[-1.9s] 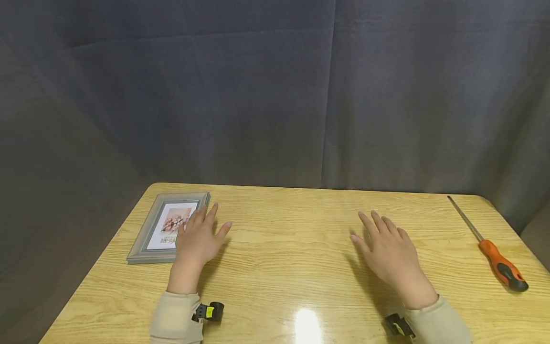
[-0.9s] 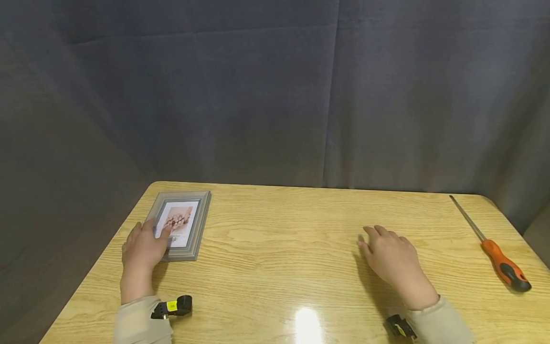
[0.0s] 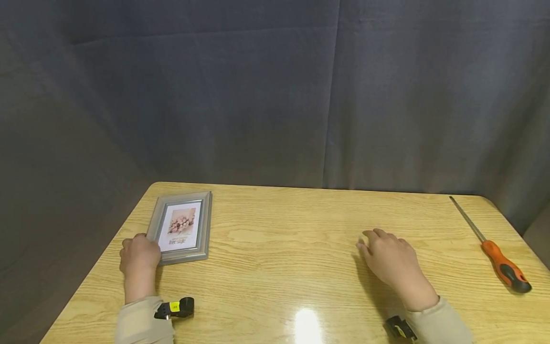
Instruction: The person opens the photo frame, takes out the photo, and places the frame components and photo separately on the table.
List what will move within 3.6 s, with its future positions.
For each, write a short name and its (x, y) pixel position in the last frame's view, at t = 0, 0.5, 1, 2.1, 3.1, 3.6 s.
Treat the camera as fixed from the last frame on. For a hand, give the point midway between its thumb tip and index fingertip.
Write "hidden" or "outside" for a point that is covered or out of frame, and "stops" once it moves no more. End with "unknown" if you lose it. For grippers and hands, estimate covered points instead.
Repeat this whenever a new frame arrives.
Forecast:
gray photo frame: (180, 227) (190, 227) (213, 225) (257, 222) (289, 226) (303, 227)
left hand: (155, 238) (167, 238) (190, 232) (235, 229) (265, 235) (280, 232)

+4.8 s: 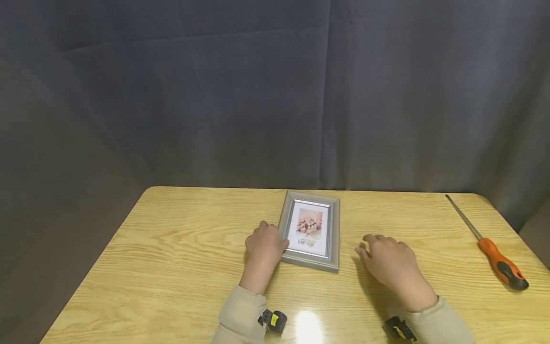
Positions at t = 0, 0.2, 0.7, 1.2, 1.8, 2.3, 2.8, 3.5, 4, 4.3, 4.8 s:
gray photo frame: (308, 229) (308, 231) (307, 230) (306, 224) (304, 216) (308, 213) (318, 212) (325, 222) (321, 225) (318, 227) (320, 233)
left hand: (282, 236) (279, 234) (276, 222) (279, 211) (285, 202) (291, 202) (307, 207) (318, 229) (310, 238) (305, 241) (306, 245)
right hand: (357, 239) (356, 241) (356, 241) (356, 241) (358, 239) (358, 238) (361, 236) (370, 233) stops

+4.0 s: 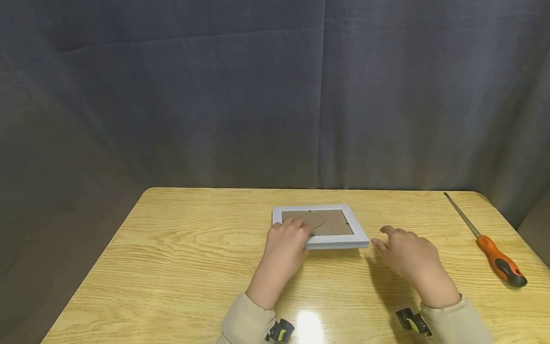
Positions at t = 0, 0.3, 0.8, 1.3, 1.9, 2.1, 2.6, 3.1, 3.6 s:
left hand: (308, 237) (304, 241) (305, 244) (308, 246) (307, 237) (299, 236) (287, 235) (289, 235) unknown
right hand: (371, 233) (371, 233) (372, 232) (372, 233) (371, 228) (373, 226) (409, 217) (470, 221) (490, 230)

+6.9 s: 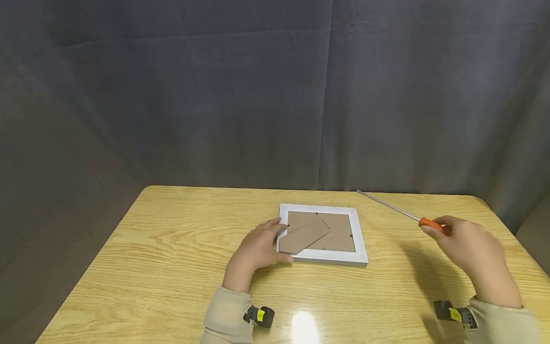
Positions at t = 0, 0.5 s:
orange-handled screwdriver: (425, 223) (398, 224)
right hand: (418, 221) (395, 223)

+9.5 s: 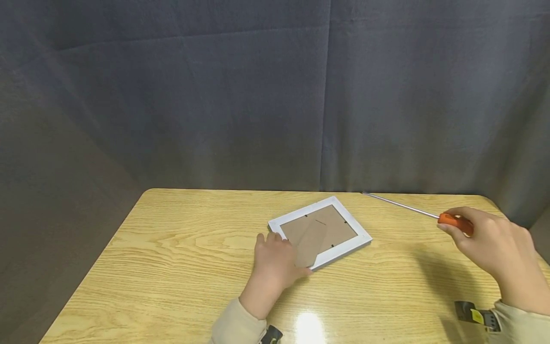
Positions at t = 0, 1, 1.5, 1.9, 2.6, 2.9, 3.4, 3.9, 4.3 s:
left hand: (297, 255) (285, 236) (286, 242) (292, 250) (300, 259) (304, 262) (299, 239) stops

